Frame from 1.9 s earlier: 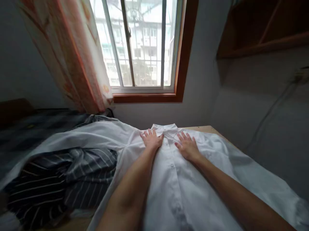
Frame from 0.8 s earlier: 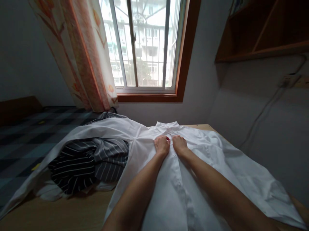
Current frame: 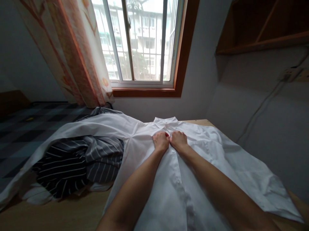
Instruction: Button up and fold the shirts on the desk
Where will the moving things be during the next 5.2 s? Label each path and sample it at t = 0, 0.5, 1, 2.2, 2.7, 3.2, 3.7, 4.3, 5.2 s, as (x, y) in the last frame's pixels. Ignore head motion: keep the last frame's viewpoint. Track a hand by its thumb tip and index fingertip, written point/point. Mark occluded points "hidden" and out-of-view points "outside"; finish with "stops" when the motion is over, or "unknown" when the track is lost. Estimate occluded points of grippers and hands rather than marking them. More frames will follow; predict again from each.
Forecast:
white long-sleeved button-up shirt: (176, 165) (175, 164) (175, 165) (175, 163) (176, 163) (176, 163) (176, 163) (176, 164) (175, 172)
left hand: (168, 136)/(169, 137) (167, 134)/(169, 135) (169, 135)/(172, 136) (169, 134)/(170, 134) (167, 135)/(169, 133) (168, 135)/(169, 135) (169, 136)/(168, 135) (167, 136)/(168, 136) (180, 170)/(174, 166)
right hand: (171, 137)/(172, 137) (172, 131)/(173, 134) (172, 134)/(172, 135) (171, 136)/(170, 137) (171, 135)/(170, 136) (172, 134)/(172, 136) (172, 135)/(172, 137) (175, 137)/(176, 134) outside/(178, 210)

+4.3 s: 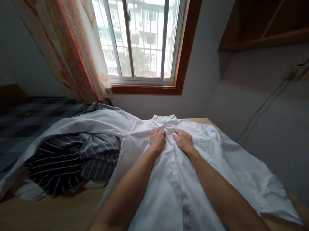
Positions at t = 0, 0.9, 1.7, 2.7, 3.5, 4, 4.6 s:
white long-sleeved button-up shirt: (173, 162) (173, 172) (175, 177) (176, 170) (178, 169) stops
left hand: (165, 134)/(167, 133) (177, 169)/(172, 165) (170, 183)/(164, 189) (168, 152)/(171, 149) (170, 149)/(171, 152) (172, 148)/(172, 151) (173, 148)/(173, 151)
right hand: (174, 135)/(175, 132) outside/(173, 209) (173, 163)/(175, 164) (176, 151)/(175, 148) (178, 149)/(180, 152) (177, 148)/(175, 150) (176, 147)/(175, 149)

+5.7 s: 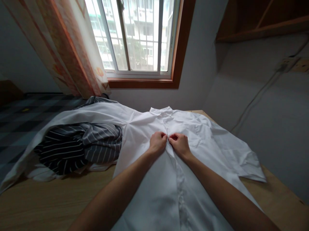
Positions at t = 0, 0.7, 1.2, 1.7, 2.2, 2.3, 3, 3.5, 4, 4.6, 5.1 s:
white long-sleeved button-up shirt: (173, 155) (173, 157) (175, 158) (173, 162) (173, 161) (173, 161) (175, 162) (174, 162) (173, 156) stops
left hand: (166, 136)/(168, 139) (169, 140)/(169, 137) (167, 189)/(169, 160) (158, 172)/(156, 175) (153, 173)/(151, 178) (163, 196)/(160, 189) outside (172, 191)/(169, 187) (169, 158)/(169, 159) (170, 156)/(170, 160) (170, 158)/(172, 163)
right hand: (169, 138)/(169, 139) (171, 159)/(169, 148) (184, 155)/(184, 144) (174, 171)/(181, 167) (170, 193)/(169, 179) (170, 194)/(171, 185) (187, 176)/(185, 167) (175, 173)/(174, 163) (176, 157)/(175, 159) (174, 157)/(173, 159) (173, 157)/(173, 158)

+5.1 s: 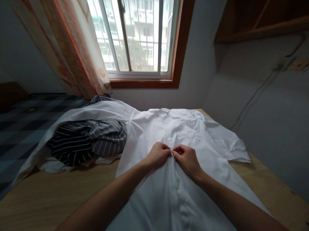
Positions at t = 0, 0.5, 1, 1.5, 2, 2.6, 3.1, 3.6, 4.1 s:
left hand: (170, 153)/(171, 157) (169, 152)/(171, 156) (168, 150)/(170, 152) (179, 184)/(172, 161) (170, 172)/(168, 150) (164, 165)/(161, 163) (181, 177)/(177, 173) (180, 175)/(176, 174) (175, 170)/(173, 169)
right hand: (173, 152)/(172, 153) (172, 152)/(173, 154) (172, 150)/(175, 152) (172, 138)/(173, 141) (175, 163)/(176, 158) (180, 170)/(180, 171) (185, 161)/(189, 165) (181, 162)/(188, 169) (196, 172)/(190, 171)

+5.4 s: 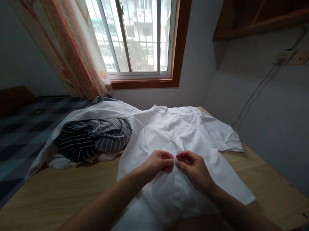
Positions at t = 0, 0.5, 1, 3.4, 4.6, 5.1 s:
white long-sleeved button-up shirt: (173, 146) (174, 146) (174, 146) (168, 146) stops
left hand: (178, 163)/(175, 164) (179, 160)/(177, 164) (178, 160)/(176, 163) (160, 182)/(165, 160) (65, 129)/(63, 126) (44, 134)/(44, 135)
right hand: (175, 162)/(177, 158) (176, 163)/(176, 161) (175, 163)/(178, 160) (193, 163)/(187, 150) (183, 164)/(178, 148) (183, 163)/(178, 149)

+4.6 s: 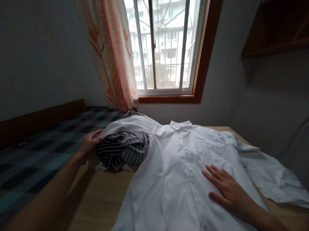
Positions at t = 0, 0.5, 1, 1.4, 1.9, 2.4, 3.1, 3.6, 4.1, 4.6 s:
left hand: (106, 135)/(104, 132) (93, 137)/(92, 138) (106, 96)/(95, 80) (169, 160)/(179, 156) (155, 131)/(156, 130) (142, 137)/(144, 137) (151, 121)/(148, 122) (153, 121)/(153, 120) (158, 135)/(156, 128) (171, 154)/(164, 141)
right hand: (208, 194)/(201, 172) (208, 194)/(202, 173) (209, 191)/(202, 171) (240, 162)/(223, 155) (227, 175)/(226, 159) (228, 202)/(217, 189) (232, 206)/(229, 205) (227, 203)/(218, 196) (224, 205)/(216, 197) (188, 187)/(184, 163)

